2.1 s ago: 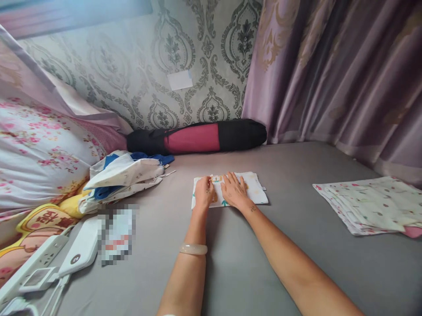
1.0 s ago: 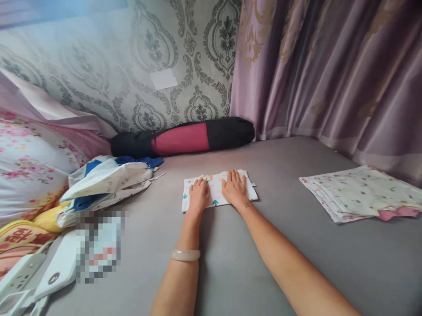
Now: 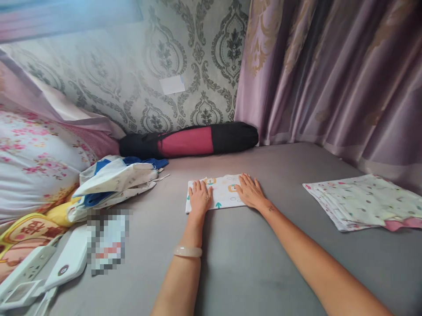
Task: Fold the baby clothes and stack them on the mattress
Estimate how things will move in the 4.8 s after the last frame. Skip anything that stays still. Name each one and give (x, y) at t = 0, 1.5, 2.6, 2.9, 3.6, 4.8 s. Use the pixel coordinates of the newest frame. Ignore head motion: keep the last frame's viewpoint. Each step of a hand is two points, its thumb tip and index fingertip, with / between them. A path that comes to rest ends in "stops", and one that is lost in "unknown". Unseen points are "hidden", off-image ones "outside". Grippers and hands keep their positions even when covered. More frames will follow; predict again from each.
left hand: (210, 188)/(204, 183) (196, 181)/(198, 180) (196, 190)/(198, 190) (196, 206)/(201, 207) (200, 207)/(204, 205) (221, 190)/(219, 184)
right hand: (237, 186)/(240, 177) (245, 175)/(242, 175) (257, 184)/(253, 183) (259, 199)/(254, 199) (254, 199)/(246, 199) (228, 190)/(225, 182)

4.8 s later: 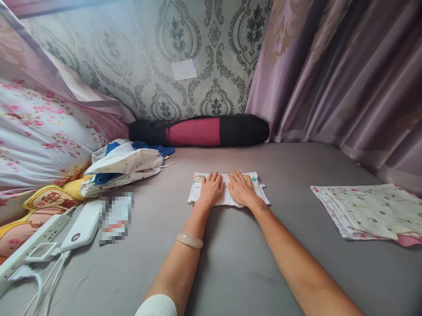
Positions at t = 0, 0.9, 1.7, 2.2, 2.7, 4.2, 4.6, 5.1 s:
left hand: (223, 183)/(222, 177) (217, 182)/(213, 176) (212, 181)/(208, 176) (207, 180)/(204, 175) (206, 181)/(202, 175) (196, 178)/(197, 177) stops
right hand: (230, 184)/(228, 175) (236, 184)/(234, 176) (240, 183)/(240, 175) (245, 181)/(247, 173) (248, 181)/(250, 175) (230, 186)/(232, 177) (214, 184)/(217, 175) (210, 184)/(214, 176)

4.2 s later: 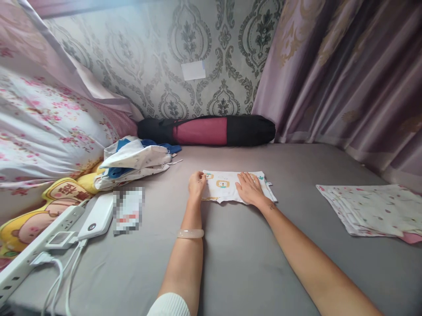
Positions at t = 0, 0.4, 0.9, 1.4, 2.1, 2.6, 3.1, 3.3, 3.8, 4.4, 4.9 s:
left hand: (205, 176)/(205, 175) (204, 179)/(205, 175) (202, 177)/(203, 174) (201, 176)/(201, 173) (196, 171)/(198, 171) (202, 173)/(206, 169) (209, 183)/(214, 174) (214, 181)/(218, 174) (224, 182)/(225, 178) (231, 182)/(230, 180) (231, 183)/(230, 180)
right hand: (238, 183)/(239, 175) (222, 181)/(224, 173) (218, 181)/(221, 174) (210, 182)/(213, 174) (200, 183)/(201, 174) (209, 180)/(209, 172) (215, 181)/(215, 174) (221, 180)/(221, 173) unknown

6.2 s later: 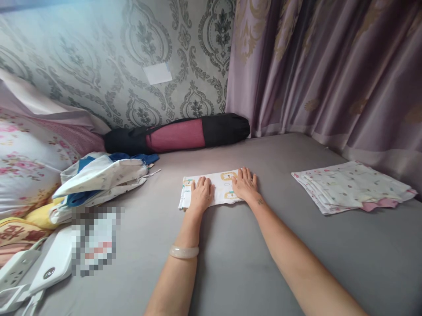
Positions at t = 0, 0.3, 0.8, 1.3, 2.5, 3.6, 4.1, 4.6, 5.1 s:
white lion-print baby garment: (217, 189) (217, 189) (217, 189) (218, 189) (217, 191) (368, 182) (371, 184) (360, 185) (354, 186)
left hand: (212, 186)/(211, 182) (214, 186)/(212, 181) (216, 186)/(211, 178) (184, 183)/(184, 186) (192, 185)/(186, 190) (328, 181)/(322, 185) (336, 187)/(329, 191) (328, 188)/(325, 193) (325, 194)/(321, 195)
right hand: (234, 177)/(240, 170) (226, 179)/(231, 170) (221, 184)/(223, 174) (252, 172)/(251, 178) (244, 180)/(245, 181) (382, 165)/(390, 165) (398, 173)/(400, 172) (384, 175)/(384, 177) (382, 176)/(384, 173)

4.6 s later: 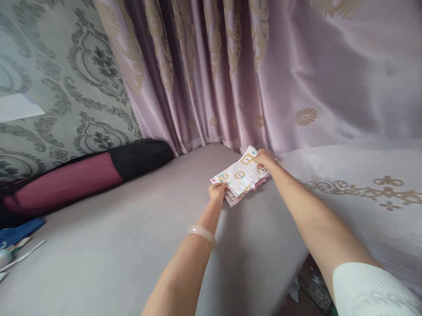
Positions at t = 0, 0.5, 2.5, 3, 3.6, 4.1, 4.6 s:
white baby top with light blue trim: (4, 258) (4, 258) (4, 258) (4, 258) outside outside outside
left hand: (228, 182)/(227, 187) (226, 188)/(225, 190) (61, 283)/(70, 283) outside outside outside outside

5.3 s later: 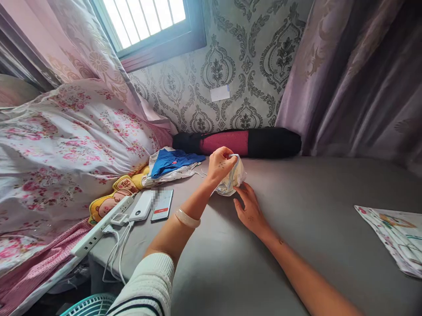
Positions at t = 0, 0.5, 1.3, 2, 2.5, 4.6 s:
white baby top with light blue trim: (230, 176) (250, 186) (278, 211) (282, 201) (287, 200) (262, 161)
left hand: (234, 157)/(233, 157) (230, 167)/(231, 165) (276, 198)/(276, 198) (256, 185)/(252, 186) (269, 192)/(266, 192) unknown
right hand: (237, 200)/(233, 187) (272, 175)/(270, 188) (285, 180)/(284, 188) (287, 177)/(286, 182) (288, 176)/(287, 181) (286, 139)/(285, 143)

